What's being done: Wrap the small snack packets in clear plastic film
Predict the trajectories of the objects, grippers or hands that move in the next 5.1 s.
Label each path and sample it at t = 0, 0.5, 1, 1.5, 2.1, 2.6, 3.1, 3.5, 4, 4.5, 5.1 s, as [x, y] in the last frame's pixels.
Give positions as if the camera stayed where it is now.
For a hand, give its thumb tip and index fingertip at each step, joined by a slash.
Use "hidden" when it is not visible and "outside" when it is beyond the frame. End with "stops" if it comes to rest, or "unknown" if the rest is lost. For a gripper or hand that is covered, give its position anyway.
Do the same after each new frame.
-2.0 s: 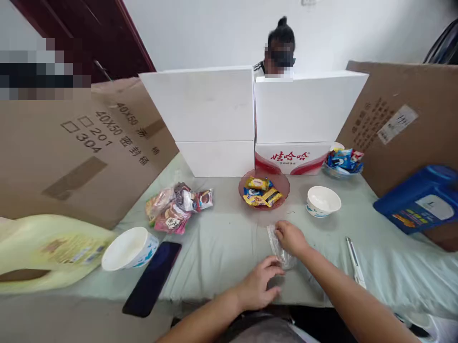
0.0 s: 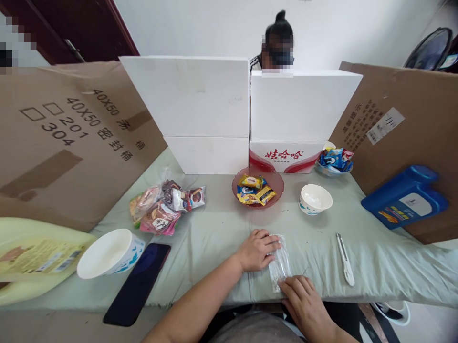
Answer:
clear plastic film: [280, 263] [278, 264] [273, 253] [276, 256] [277, 267] [273, 252] [273, 254] [272, 253] [315, 196] hidden hidden
clear plastic film: [195, 197] [195, 197] [195, 197] [195, 197] [195, 197] [195, 197] [195, 197] [195, 197] [195, 197] [195, 197] [228, 218]
white and brown snack packet: [196, 197] [196, 197] [196, 197] [196, 197] [196, 197] [196, 197] [196, 197] [196, 197] [196, 197] [196, 197] [228, 216]
white-tipped metal tongs: [345, 258] [345, 258] [345, 258] [345, 258] [345, 258] [345, 258] [345, 258] [345, 258] [345, 258] [345, 258] [343, 248]
left hand: [274, 259]/[282, 247] [273, 258]/[279, 252] [269, 255]/[278, 232] [273, 257]/[276, 246] [271, 258]/[278, 249] [269, 257]/[280, 237] [271, 249]/[270, 250] [269, 250]/[272, 245] [264, 247]/[271, 243] [266, 247]/[271, 243] [205, 196]/[206, 188]
right hand: [286, 294]/[276, 283] [286, 283]/[280, 290] [276, 243]/[272, 243] [282, 268]/[275, 267] [288, 297]/[280, 294] [280, 245]/[278, 246] [279, 243]/[281, 244] [282, 253]/[275, 246] [312, 201]/[308, 199] [300, 188]/[302, 185] [328, 252]/[330, 242]

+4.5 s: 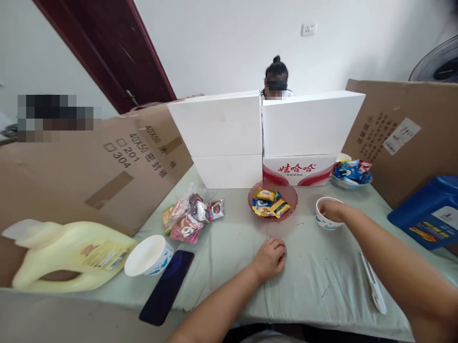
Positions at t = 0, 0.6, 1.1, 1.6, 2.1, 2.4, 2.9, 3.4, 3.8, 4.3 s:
clear plastic film: [215, 210] [244, 229] [277, 252] [279, 247] [279, 248] [283, 253] [267, 250] [276, 249] [283, 274] [276, 284]
white and brown snack packet: [216, 210] [244, 227] [275, 246] [276, 247] [277, 247] [279, 252] [275, 252] [277, 255] [279, 253] [276, 239]
white-tipped metal tongs: [373, 283] [366, 266] [361, 266] [314, 258] [319, 258] [340, 266] [351, 272] stops
left hand: [282, 260]/[287, 256] [224, 207]/[225, 200] [270, 248]/[275, 236] [273, 252]/[273, 243] [271, 258]/[270, 239] [268, 252]/[271, 251] [245, 256]/[245, 255] [257, 246]/[262, 243] [261, 291]/[265, 290] [276, 249]/[278, 226]
right hand: [315, 201]/[317, 198] [350, 271]/[352, 260] [354, 272]/[357, 259] [314, 260]/[306, 253] [321, 259]/[309, 255] [335, 264]/[330, 256] [295, 261]/[285, 254] [297, 249]/[292, 248] [302, 307]/[298, 303] [302, 260]/[296, 249]

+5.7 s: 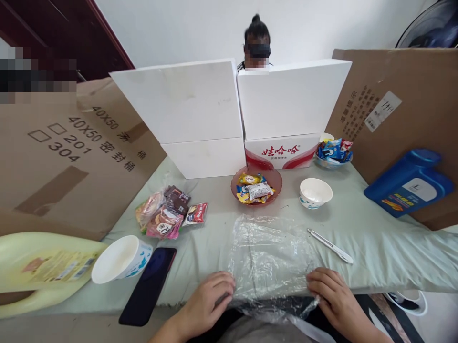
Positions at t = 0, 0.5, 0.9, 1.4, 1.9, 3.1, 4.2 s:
clear plastic film: [272, 265] [270, 242] [269, 242] [268, 244] [271, 249] [272, 244] [280, 257]
left hand: [228, 294]/[232, 299] [238, 229]/[241, 222] [239, 227]/[241, 219] [263, 247]/[262, 229] [228, 266]/[236, 266] [264, 261]/[265, 240] [277, 306]/[286, 272]
right hand: [315, 294]/[307, 289] [303, 240]/[303, 229] [299, 238]/[300, 227] [275, 253]/[276, 228] [312, 275]/[305, 267] [271, 264]/[266, 241] [300, 272]/[293, 269]

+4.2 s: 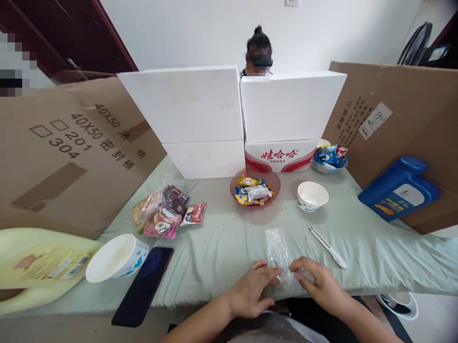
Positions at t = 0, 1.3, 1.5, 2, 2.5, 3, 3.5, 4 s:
clear plastic film: [278, 257] [279, 248] [281, 248] [281, 248] [281, 253] [275, 241] [277, 240] [271, 248]
left hand: [273, 307]/[283, 272] [275, 247]/[282, 243] [274, 248]/[284, 241] [278, 254]/[285, 240] [278, 258]/[284, 248] [267, 247]/[279, 230] [271, 241]/[272, 238] [262, 238]/[270, 229]
right hand: [297, 272]/[290, 270] [289, 253]/[287, 241] [292, 265]/[287, 253] [285, 298]/[275, 273] [285, 274]/[278, 275] [280, 232]/[278, 235] [285, 233]/[280, 228] [282, 255]/[269, 249]

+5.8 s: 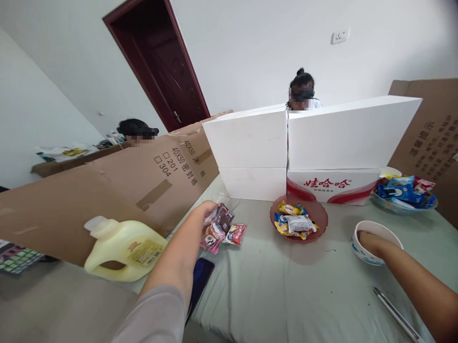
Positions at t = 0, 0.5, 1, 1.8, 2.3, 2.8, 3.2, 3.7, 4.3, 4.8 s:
clear plastic film: hidden hidden [203, 202] [320, 294] [314, 295] [306, 291] [310, 302] [306, 281] [310, 292] [306, 303]
pink snack packet: hidden hidden [201, 203] [314, 293] [313, 296] [309, 292] [312, 300] [306, 290] [313, 305] [304, 316]
white-tipped metal tongs: [398, 315] [398, 315] [398, 315] [386, 326] [353, 308] outside stops
left hand: [221, 205]/[218, 207] [216, 195]/[211, 199] [203, 202]/[198, 197] [303, 285]/[301, 270] [300, 293]/[302, 290] [273, 293]/[282, 286] [284, 276]/[286, 281] [299, 281]/[301, 271] [310, 309]/[312, 286] [312, 326]/[308, 305]

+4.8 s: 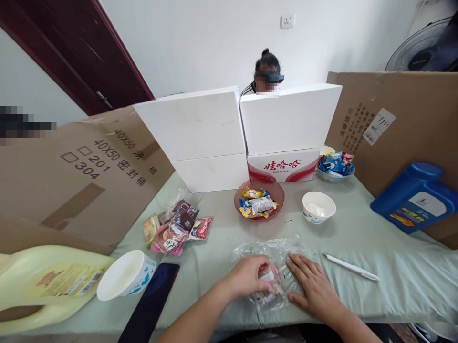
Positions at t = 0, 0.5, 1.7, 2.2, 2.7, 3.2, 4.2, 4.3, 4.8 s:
clear plastic film: [270, 271] [266, 272] [274, 282] [271, 279] [277, 268] [270, 260] [274, 263] stops
pink snack packet: [268, 282] [242, 200] stops
left hand: [274, 287]/[270, 272] [243, 203]/[240, 196] [266, 260]/[268, 244] [239, 275]/[243, 255] [244, 290]/[245, 295] [235, 249]/[232, 240] [263, 275]/[269, 254] [263, 275]/[269, 254] [252, 287]/[254, 258]
right hand: [291, 296]/[286, 264] [291, 294]/[286, 263] [275, 262]/[271, 250] [299, 264]/[296, 247] [325, 303]/[320, 306] [308, 254]/[307, 243] [309, 255]/[306, 242] [305, 251]/[305, 237] [303, 242]/[300, 236]

